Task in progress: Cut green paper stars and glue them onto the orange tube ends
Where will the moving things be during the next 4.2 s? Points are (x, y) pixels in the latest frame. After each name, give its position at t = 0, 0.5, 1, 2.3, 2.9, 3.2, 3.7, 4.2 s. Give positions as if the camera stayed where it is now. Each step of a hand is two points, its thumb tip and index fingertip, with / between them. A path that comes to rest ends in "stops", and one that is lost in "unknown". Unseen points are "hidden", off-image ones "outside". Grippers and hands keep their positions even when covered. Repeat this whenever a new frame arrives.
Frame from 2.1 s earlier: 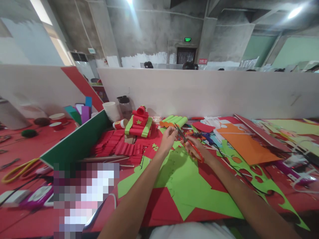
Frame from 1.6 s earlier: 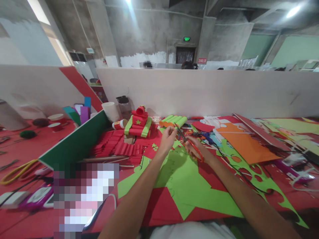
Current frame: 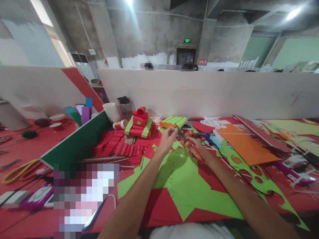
scissors with red and yellow handles: (188, 142) (188, 142) (195, 134) (193, 134) (188, 142) stops
small green paper star: (177, 131) (178, 131) (185, 138) (184, 136) (177, 131) stops
left hand: (179, 131)/(176, 134) (180, 131)/(176, 134) (188, 141)/(184, 144) (186, 138)/(184, 141) (177, 130)/(176, 133) (176, 129)/(175, 131) (178, 131)/(177, 133) (179, 131)/(178, 134)
right hand: (184, 144)/(183, 145) (184, 143)/(182, 145) (187, 137)/(190, 135) (187, 139)/(189, 136) (183, 145)/(182, 143) (183, 145)/(181, 143) (183, 144)/(182, 144) (184, 143)/(182, 144)

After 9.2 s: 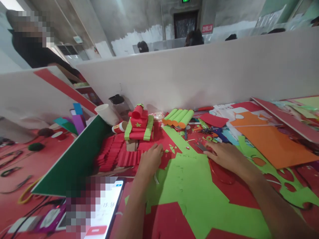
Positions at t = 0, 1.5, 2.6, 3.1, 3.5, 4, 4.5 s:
left hand: (159, 151)/(161, 153) (161, 155)/(164, 157) (147, 161)/(155, 159) unknown
right hand: (206, 152)/(206, 149) (199, 158)/(198, 162) (187, 126)/(177, 122) (192, 122)/(183, 115) (195, 119)/(191, 111) (190, 122)/(188, 113) (218, 136)/(226, 138)

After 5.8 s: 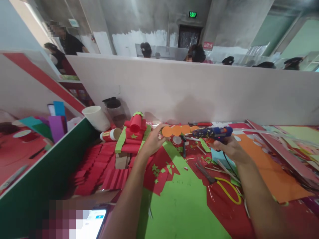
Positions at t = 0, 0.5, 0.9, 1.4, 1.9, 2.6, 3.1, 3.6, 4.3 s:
row of green tubes with orange ends: (176, 131) (172, 125) (181, 130) (178, 135) (176, 133) stops
blue hot glue gun: (214, 133) (215, 132) (223, 121) (207, 128) (206, 136) (210, 135) (212, 135) (212, 135) (209, 127)
left hand: (168, 137)/(169, 127) (165, 131)/(162, 124) (168, 135)/(170, 127) (160, 143)/(168, 138) (153, 170)/(156, 169) (148, 177)/(158, 169) (150, 177)/(159, 167) (154, 173)/(158, 167) (191, 139)/(186, 134)
right hand: (212, 142)/(213, 143) (209, 143)/(210, 141) (215, 126)/(213, 125) (201, 134)/(198, 136) (203, 145)/(199, 149) (206, 144)/(201, 148) (206, 144)/(202, 148) (207, 144)/(203, 147) (193, 141)/(195, 137)

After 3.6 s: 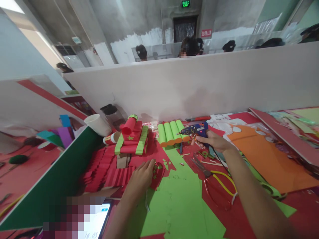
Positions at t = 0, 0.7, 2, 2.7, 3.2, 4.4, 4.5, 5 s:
small green paper star: hidden (178, 136) (177, 139) (176, 142) stops
blue hot glue gun: (196, 129) (192, 123) (187, 127) (184, 129) stops
left hand: (149, 170)/(155, 164) (180, 135)/(177, 131) (178, 139)/(178, 142) (175, 142)/(176, 145) (176, 144)/(175, 147) (172, 146)/(175, 148) stops
right hand: (195, 139)/(193, 142) (182, 137)/(185, 133) (179, 138)/(181, 136) (178, 142)/(180, 139) stops

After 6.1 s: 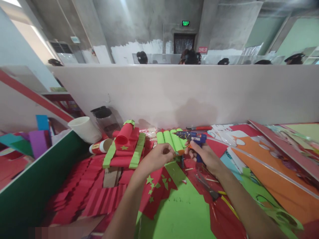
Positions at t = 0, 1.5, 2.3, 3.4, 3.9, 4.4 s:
small green paper star: (175, 154) (171, 145) stops
blue hot glue gun: (194, 137) (195, 147) (195, 147) (196, 146) stops
left hand: (173, 155)/(174, 157) (170, 146)/(170, 149) stops
right hand: (189, 142)/(186, 149) (192, 149)/(191, 151) stops

